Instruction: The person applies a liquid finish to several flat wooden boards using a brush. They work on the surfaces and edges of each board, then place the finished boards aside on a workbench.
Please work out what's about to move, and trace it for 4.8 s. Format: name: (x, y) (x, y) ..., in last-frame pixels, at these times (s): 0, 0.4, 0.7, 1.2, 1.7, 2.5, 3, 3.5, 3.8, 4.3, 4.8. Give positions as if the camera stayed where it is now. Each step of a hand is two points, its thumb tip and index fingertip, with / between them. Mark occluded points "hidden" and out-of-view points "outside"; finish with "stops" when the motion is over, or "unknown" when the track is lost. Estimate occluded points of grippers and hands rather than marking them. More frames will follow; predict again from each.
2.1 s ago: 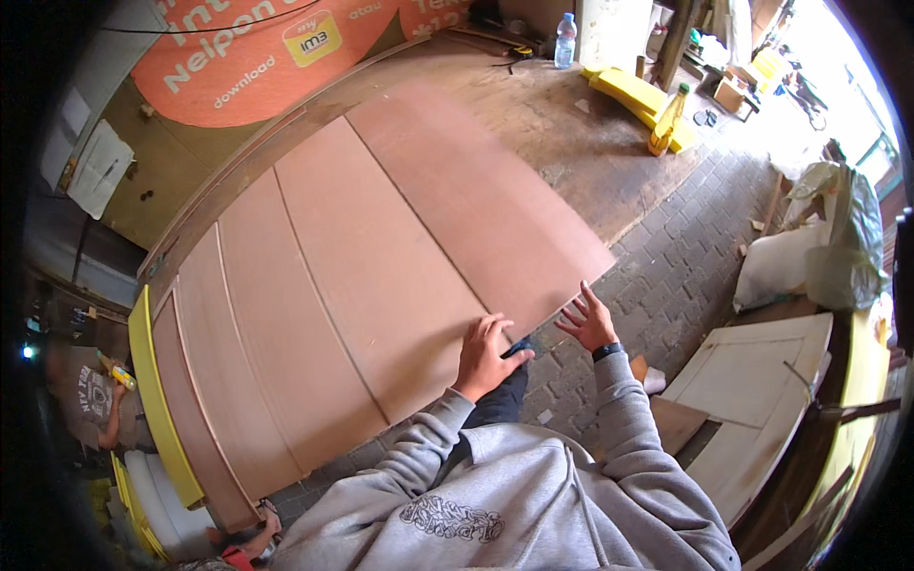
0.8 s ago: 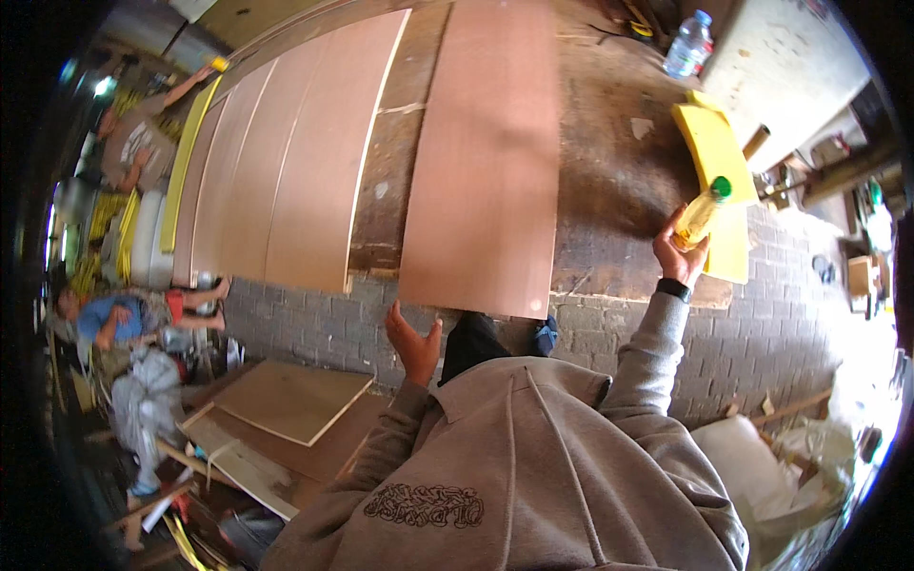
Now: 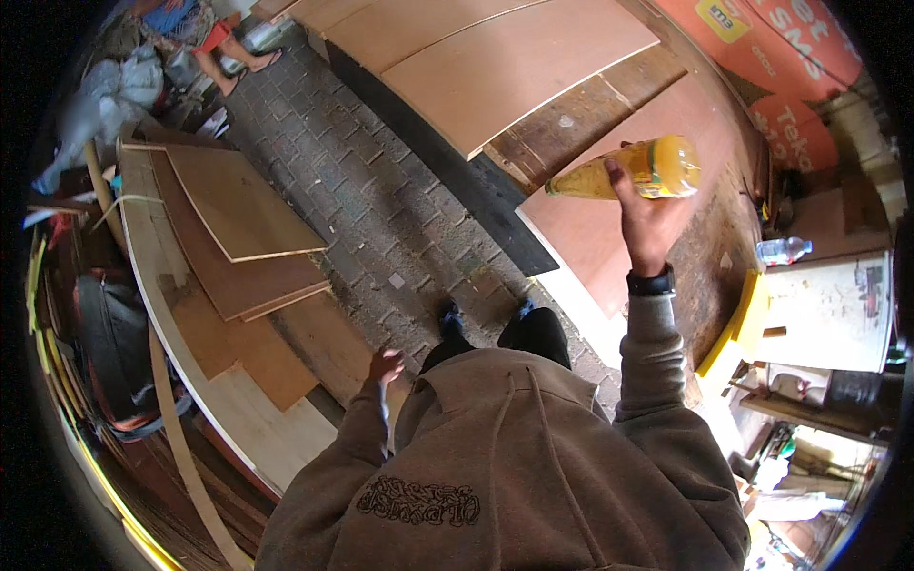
green-capped bottle of yellow liquid: (633, 171) (590, 183) (592, 185) (588, 173) (595, 189) (597, 201) (602, 207) (610, 222) (628, 262) (623, 230) (610, 223)
left hand: (404, 358)/(399, 355) (407, 385)/(407, 383) (429, 349)/(431, 345) (416, 324)/(416, 319) (417, 361)/(419, 359) (398, 357)/(398, 355) (408, 359)/(406, 362) (405, 353)/(401, 359) (408, 347)/(404, 355) (429, 350)/(427, 357) (501, 436)/(502, 435)
right hand: (607, 169)/(630, 152) (573, 188)/(584, 168) (571, 201)/(580, 173) (567, 185)/(576, 167) (572, 194)/(581, 178) (576, 209)/(584, 197) (581, 214)/(591, 199) (585, 228)/(595, 216) (605, 265)/(614, 252) (587, 240)/(592, 223) (580, 248)/(583, 225)

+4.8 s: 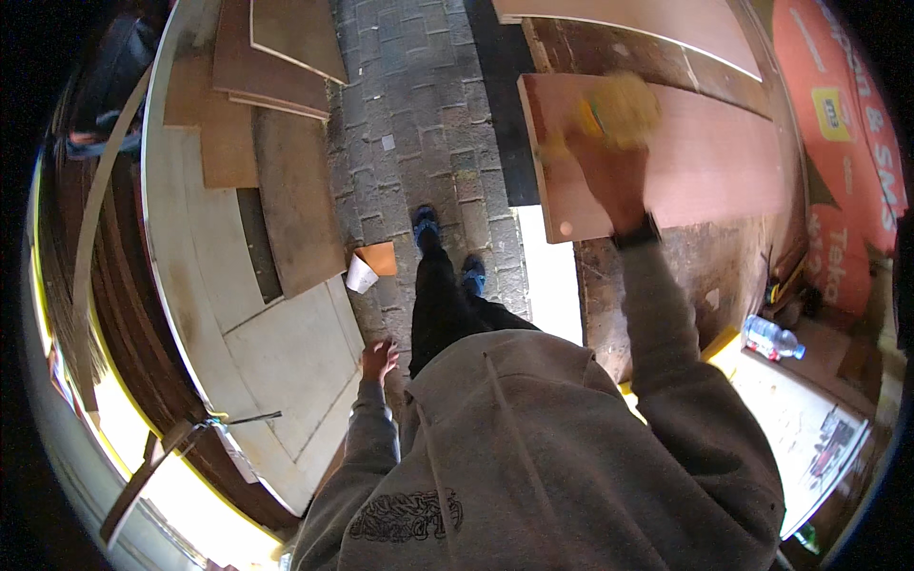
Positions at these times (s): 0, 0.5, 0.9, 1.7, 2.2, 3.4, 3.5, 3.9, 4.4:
green-capped bottle of yellow liquid: (607, 117) (635, 206) (592, 69) (628, 182) (606, 112) (632, 277) (634, 272) (615, 285) (670, 250)
left hand: (390, 338)/(393, 340) (401, 330)/(404, 331) (403, 324)/(405, 325) (396, 321)/(399, 321) (400, 344)/(403, 346) (501, 244)/(519, 236) (507, 251)/(521, 245) (524, 237)/(537, 237) (522, 229)/(534, 226)
right hand: (562, 138)/(578, 115) (594, 201)/(613, 179) (564, 92)/(578, 81) (590, 200)/(608, 182) (568, 122)/(583, 110) (594, 260)/(622, 246) (594, 255)/(623, 238) (588, 273)/(614, 239) (618, 251)/(631, 229)

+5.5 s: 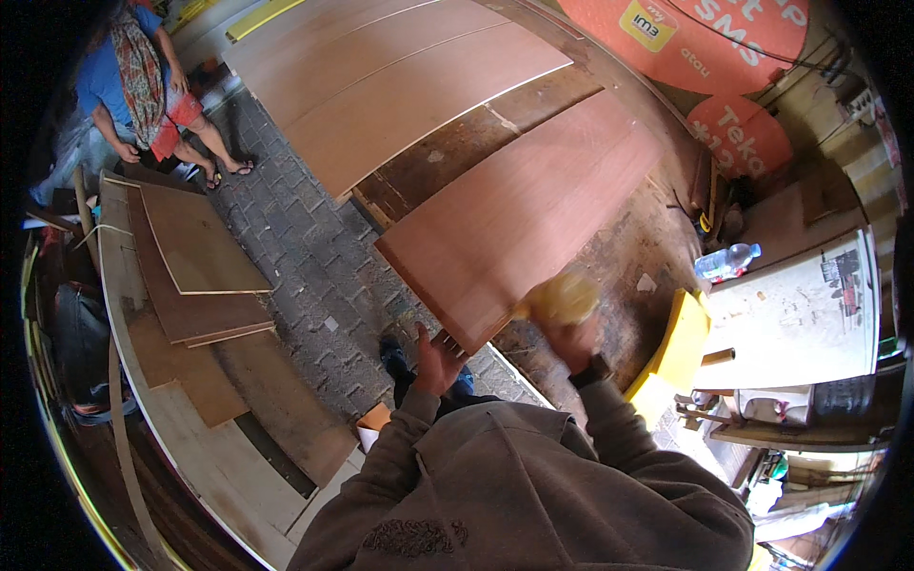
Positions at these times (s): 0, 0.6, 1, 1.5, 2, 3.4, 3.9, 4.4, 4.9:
green-capped bottle of yellow liquid: (558, 300) (591, 262) (517, 330) (492, 345) (480, 344) (612, 258) (632, 228) (644, 202) (643, 222)
left hand: (417, 323)/(459, 319) (406, 332)/(449, 322) (405, 331)/(448, 320) (404, 330)/(448, 319) (398, 328)/(440, 316) (495, 219)/(487, 198) (493, 222)/(489, 195) (521, 219)/(515, 185) (540, 211)/(530, 179)
right hand: (536, 310)/(540, 294) (569, 268)/(575, 257) (499, 337)/(510, 311) (483, 346)/(485, 326) (482, 351)/(492, 314) (590, 257)/(598, 242) (605, 229)/(612, 219) (618, 212)/(623, 207) (620, 224)/(630, 215)

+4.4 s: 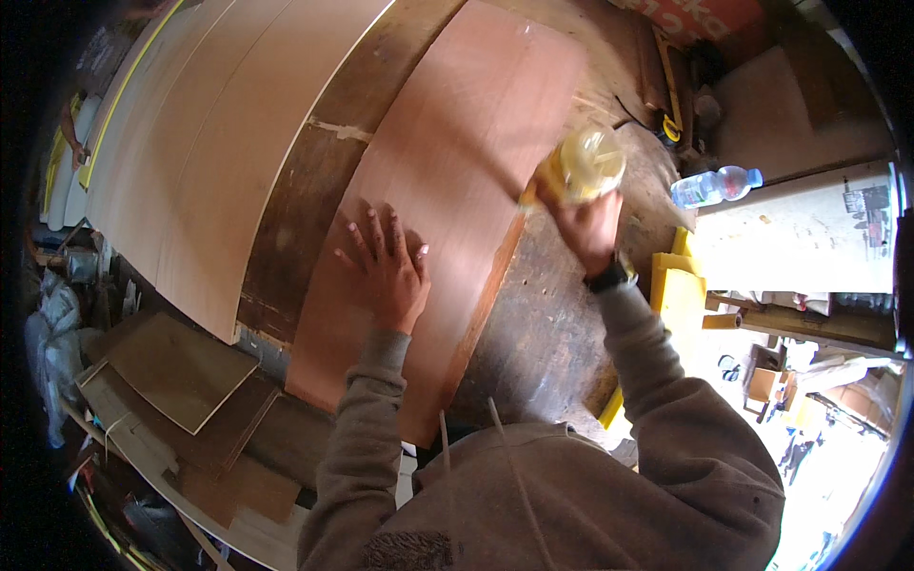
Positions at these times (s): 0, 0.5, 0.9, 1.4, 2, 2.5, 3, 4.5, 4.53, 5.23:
green-capped bottle of yellow liquid: (577, 168) (584, 199) (585, 186) (584, 165) (613, 116) (620, 70) (617, 46) (628, 22) (624, 28) (635, 24)
left hand: (420, 248)/(390, 212) (436, 230)/(406, 193) (438, 227)/(409, 193) (433, 232)/(405, 196) (433, 237)/(405, 202) (435, 230)/(407, 195) (434, 234)/(405, 203) (434, 246)/(400, 213) (434, 246)/(401, 213) unknown
right hand: (540, 200)/(546, 186) (550, 214)/(560, 195) (558, 158)/(573, 145) (555, 169)/(558, 158) (573, 122)/(595, 115) (591, 73)/(607, 80) (593, 48)/(613, 52) (609, 23)/(623, 31) (607, 22)/(623, 28) (614, 28)/(635, 35)

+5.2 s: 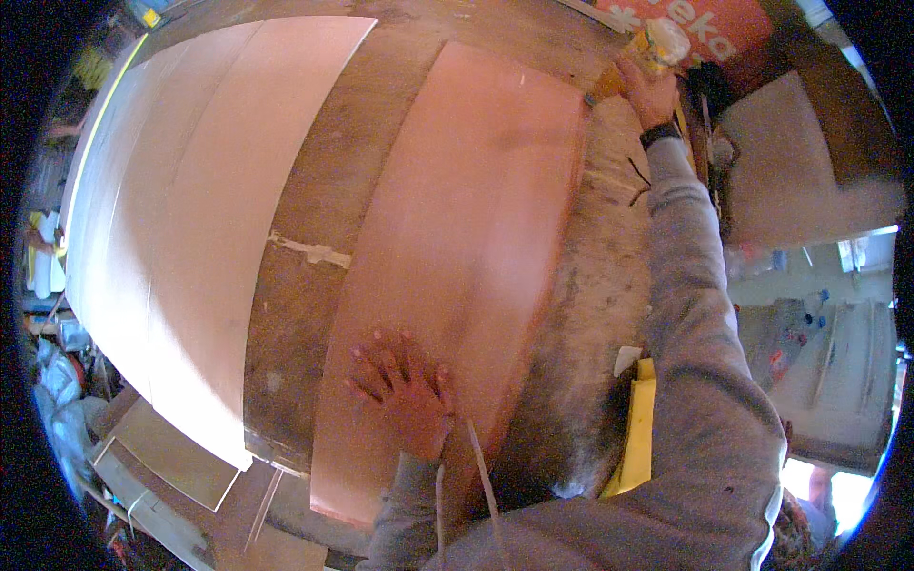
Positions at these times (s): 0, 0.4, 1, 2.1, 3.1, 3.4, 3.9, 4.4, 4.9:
green-capped bottle of yellow liquid: (641, 59) (645, 85) (636, 65) (642, 89) (465, 11) (461, 19) (519, 22) (523, 32) (465, 24)
right hand: (619, 65)/(640, 71) (617, 102)/(641, 103) (619, 73)/(636, 77) (618, 99)/(636, 100) outside outside (513, 4)/outside (526, 10)/(550, 15) outside

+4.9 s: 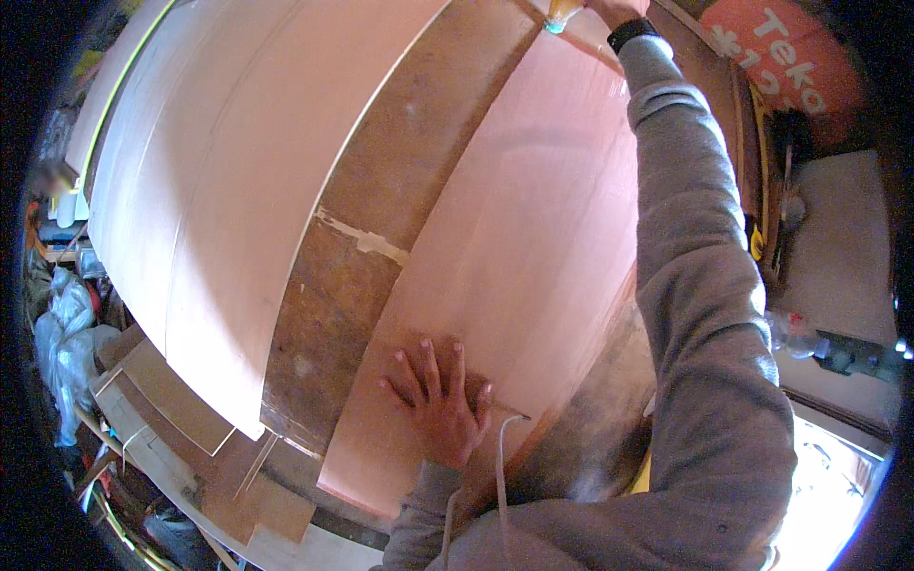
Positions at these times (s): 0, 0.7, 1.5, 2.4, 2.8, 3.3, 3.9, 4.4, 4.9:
green-capped bottle of yellow liquid: (566, 7) (662, 29) (626, 15) (713, 62) (693, 43) (702, 50) outside outside outside
right hand: outside (642, 11)/(663, 20) (636, 15)/(658, 24) (688, 62)/(710, 69) (677, 48)/(698, 54) (685, 51)/(704, 62) outside outside outside

